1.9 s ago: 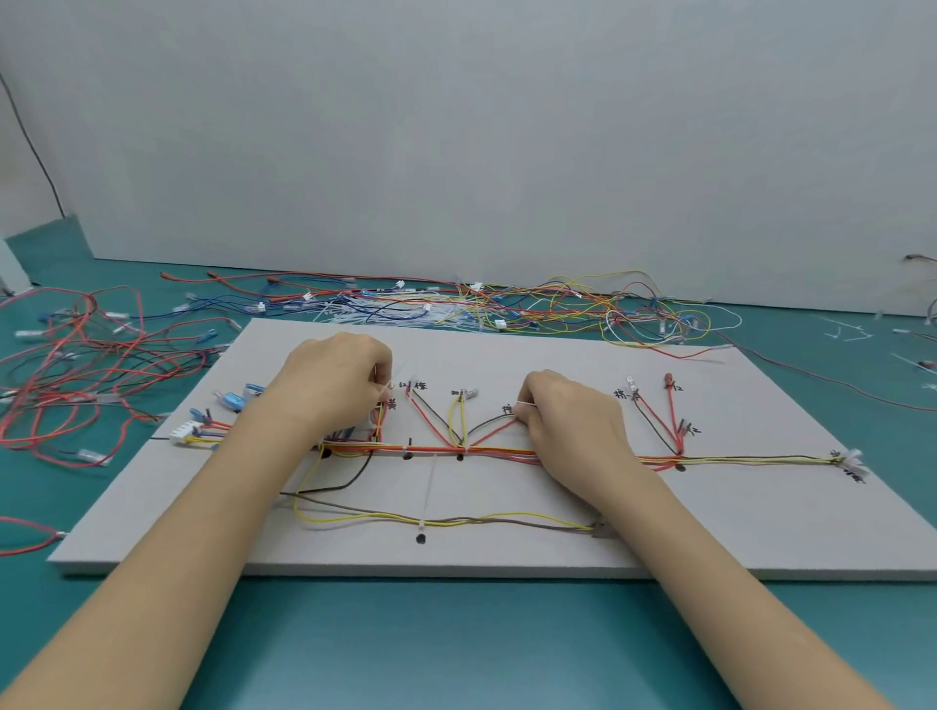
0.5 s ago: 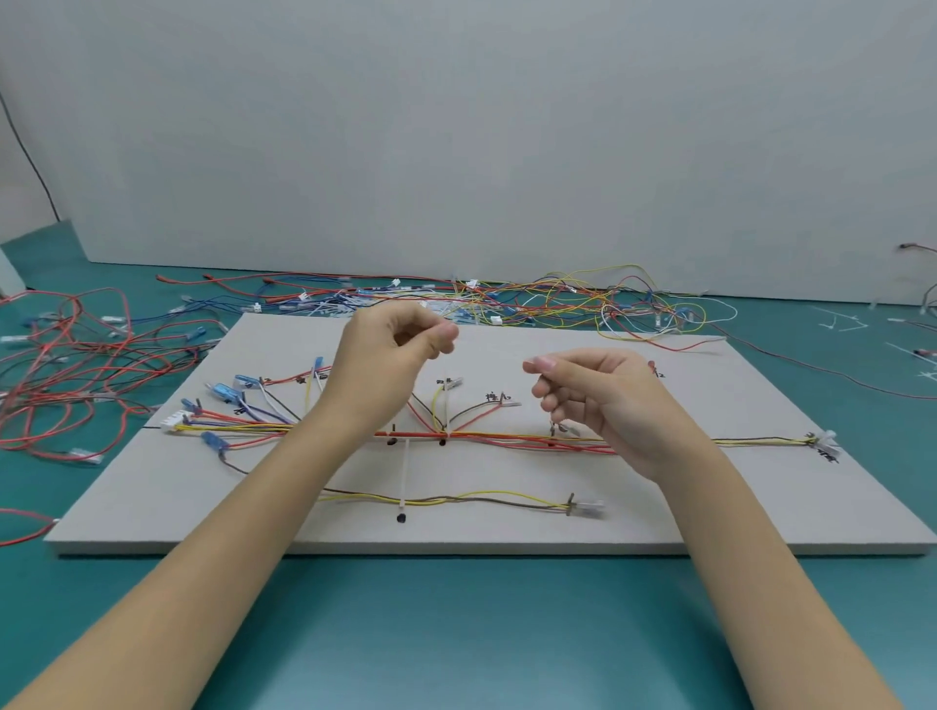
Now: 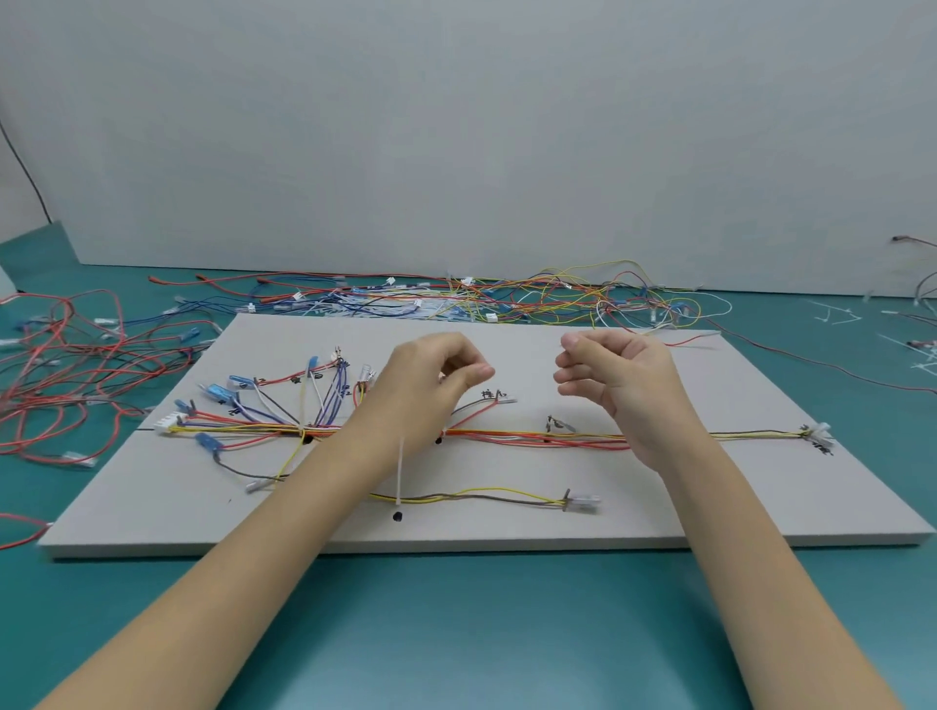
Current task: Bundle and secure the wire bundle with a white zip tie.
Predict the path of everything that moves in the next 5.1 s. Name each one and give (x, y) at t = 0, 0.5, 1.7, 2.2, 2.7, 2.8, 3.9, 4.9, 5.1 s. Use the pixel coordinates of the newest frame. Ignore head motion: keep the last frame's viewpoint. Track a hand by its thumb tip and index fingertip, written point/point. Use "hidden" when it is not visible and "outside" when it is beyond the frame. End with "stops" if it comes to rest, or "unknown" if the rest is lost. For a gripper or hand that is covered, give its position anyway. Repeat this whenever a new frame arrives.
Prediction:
left hand: (488, 366)/(488, 375) (532, 416)/(527, 397) (534, 424)/(537, 418) (575, 473)/(536, 441) (563, 434)/(546, 434) (559, 438)/(545, 449) (541, 419)/(526, 401) (536, 409)/(510, 397) (535, 409)/(510, 398)
right hand: (564, 339)/(561, 345) (583, 324)/(582, 336) (523, 391)/(528, 381) (527, 382)/(532, 387) (525, 382)/(533, 389) (524, 385)/(534, 392) (533, 386)/(537, 402) stops

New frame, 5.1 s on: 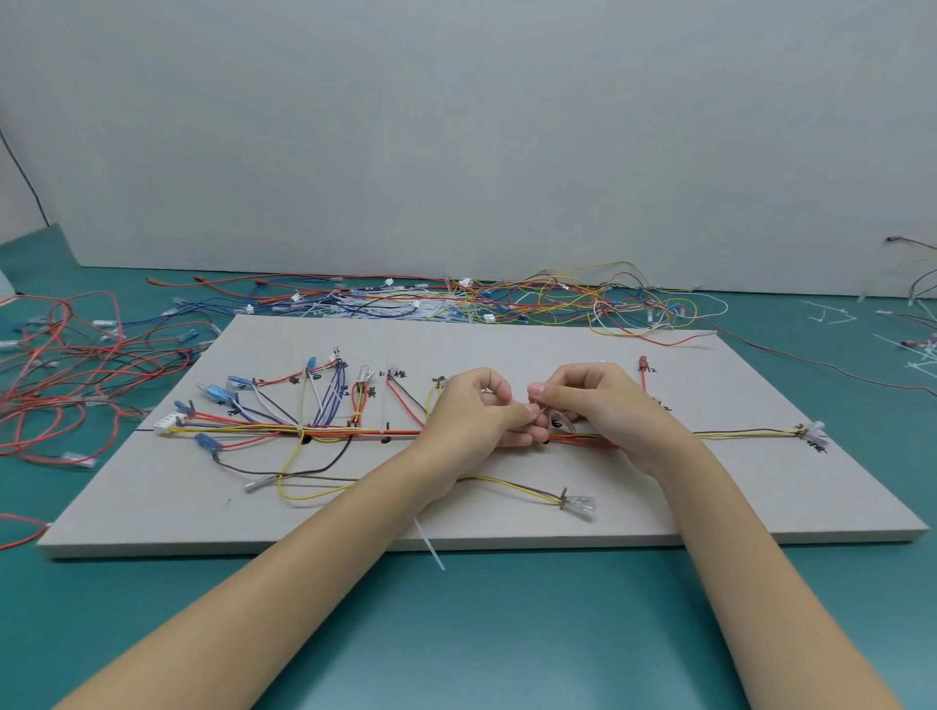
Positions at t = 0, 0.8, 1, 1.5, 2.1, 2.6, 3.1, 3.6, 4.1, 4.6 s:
left hand: (533, 409)/(507, 397) (537, 407)/(525, 399) (542, 402)/(539, 402) (544, 401)/(540, 403) (546, 411)/(545, 412) (544, 406)/(543, 409) (547, 418)/(548, 426) (546, 422)/(547, 433) (545, 421)/(548, 422) (539, 417)/(541, 421)
right hand: (528, 388)/(537, 406) (529, 391)/(533, 409) (531, 391)/(537, 409) (534, 386)/(538, 398) (535, 377)/(539, 392) (531, 388)/(536, 398) (539, 371)/(549, 385) (535, 384)/(550, 398) (531, 389)/(552, 403) (527, 397)/(550, 411)

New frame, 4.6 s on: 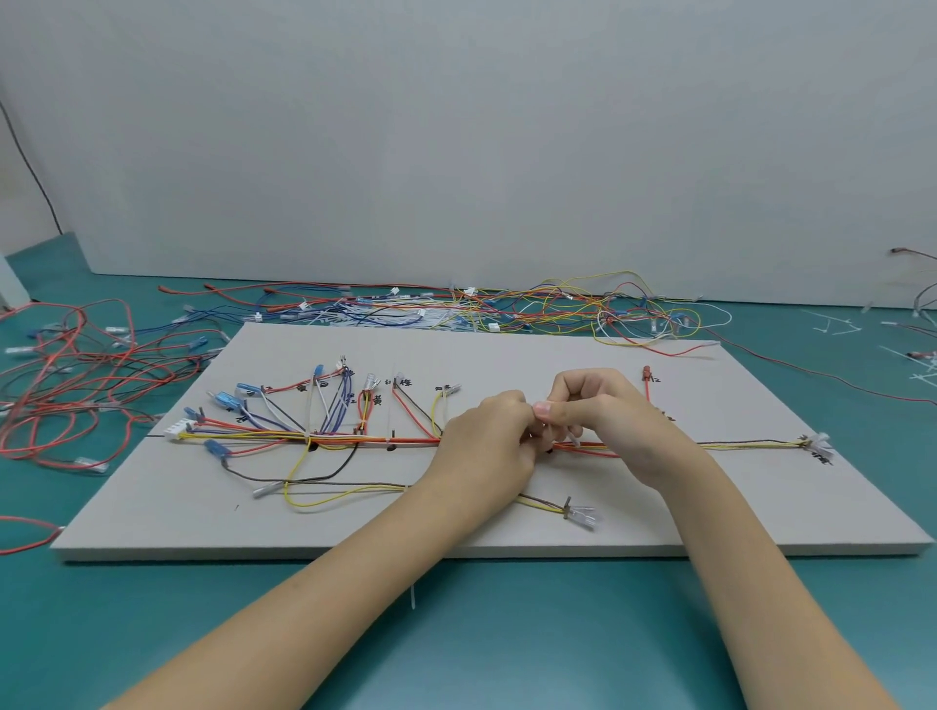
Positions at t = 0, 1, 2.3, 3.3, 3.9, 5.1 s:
white zip tie: hidden hidden hidden hidden (419, 264) (572, 429)
left hand: (543, 426)/(545, 429) (455, 332)/(444, 324) (355, 327)/(345, 331) (308, 317)/(310, 317) (360, 250)/(386, 248) (521, 360)/(546, 361)
right hand: (531, 406)/(554, 420) (575, 340)/(557, 384) (553, 370)/(545, 404) (575, 360)/(564, 393) (615, 331)/(594, 349) (551, 397)/(551, 405)

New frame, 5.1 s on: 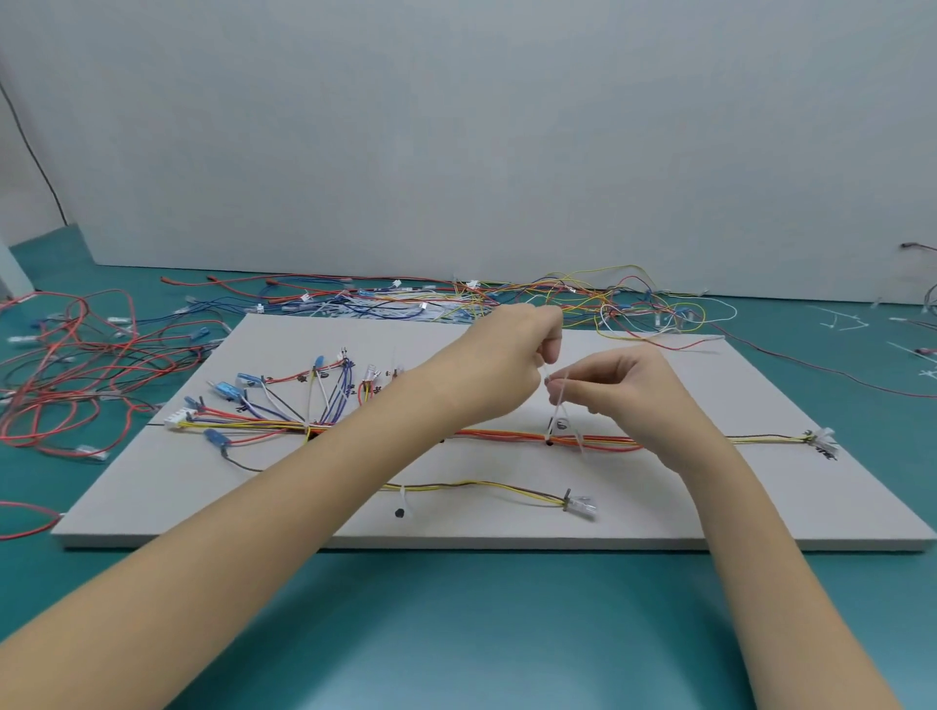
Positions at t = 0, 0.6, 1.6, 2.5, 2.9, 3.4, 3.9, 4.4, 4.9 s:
white zip tie: (572, 422) (651, 383) (642, 399) (642, 410) (652, 417) (647, 410) (642, 404) stops
left hand: (522, 352)/(547, 352) (640, 454)/(637, 440) (607, 409)/(597, 409) (683, 482)/(628, 448) (683, 461)/(642, 447) (662, 413)/(648, 424) (662, 397)/(660, 415) (653, 415)/(649, 402) (648, 411)/(636, 388)
right hand: (552, 389)/(552, 397) (657, 351)/(657, 351) (639, 399)/(627, 376) (632, 395)/(629, 396) (636, 395)/(633, 395) (646, 400)/(634, 395) (656, 405)/(641, 397) (646, 398)/(641, 392) (650, 401)/(636, 387)

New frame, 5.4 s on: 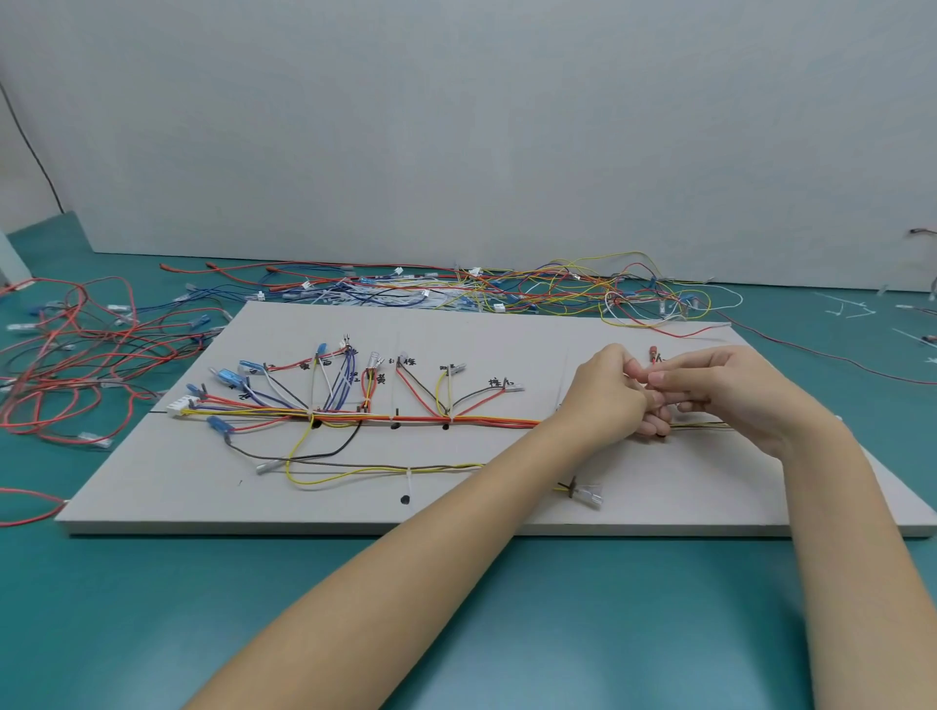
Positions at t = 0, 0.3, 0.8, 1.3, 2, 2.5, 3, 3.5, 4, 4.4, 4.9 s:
white zip tie: (646, 386) (646, 385) (647, 386) (645, 387) (636, 385) (643, 386) (658, 402) stops
left hand: (649, 395)/(637, 373) (650, 396)/(638, 376) (649, 399)/(639, 379) (650, 397)/(640, 379) (651, 413)/(636, 376) (649, 406)/(651, 382) (652, 397)/(649, 404) (655, 398)/(652, 397) (657, 413)/(650, 406) (651, 420)/(657, 424) (651, 414)/(655, 433)
right hand: (650, 387)/(639, 380) (653, 384)/(643, 379) (652, 386)/(641, 381) (650, 389)/(638, 378) (653, 398)/(638, 384) (647, 393)/(650, 403) (657, 386)/(654, 397) (656, 390)/(656, 395) (652, 372)/(657, 383) (638, 382)/(638, 385) (644, 364)/(655, 379)

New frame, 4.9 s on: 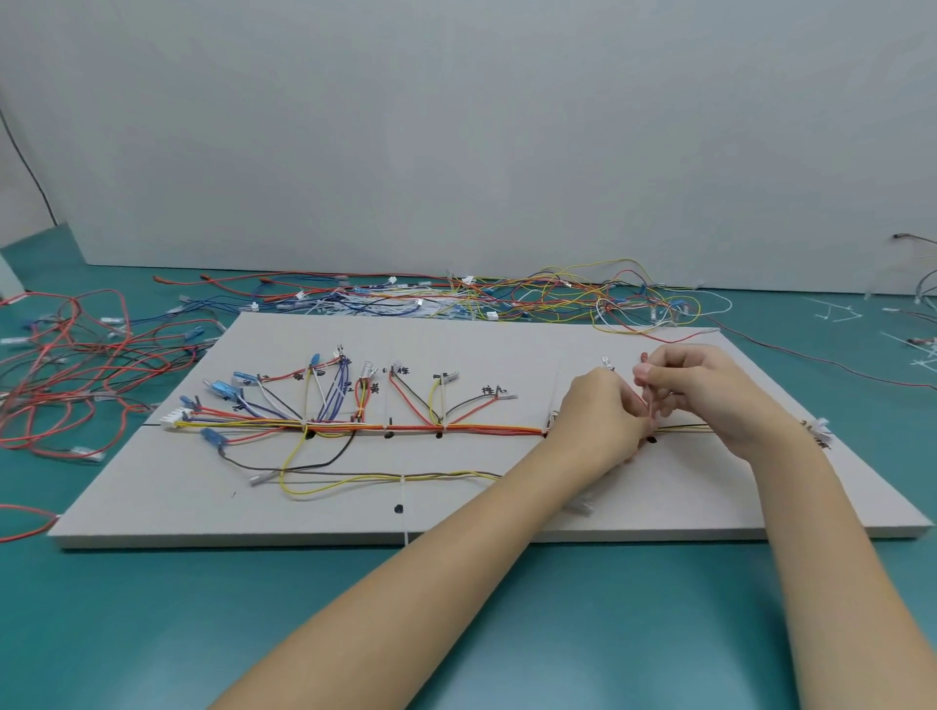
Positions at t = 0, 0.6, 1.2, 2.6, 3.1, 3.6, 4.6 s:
left hand: (642, 420)/(646, 438) (654, 415)/(646, 415) (655, 417)/(648, 425) (252, 346)/(241, 376) (264, 353)/(243, 388) (264, 347)/(242, 386) (224, 352)/(183, 386)
right hand: (635, 370)/(645, 386) (629, 376)/(649, 393) (631, 349)/(633, 373) (575, 374)/(568, 382) (578, 377)/(570, 385) (578, 378)/(571, 388) (580, 384)/(572, 393)

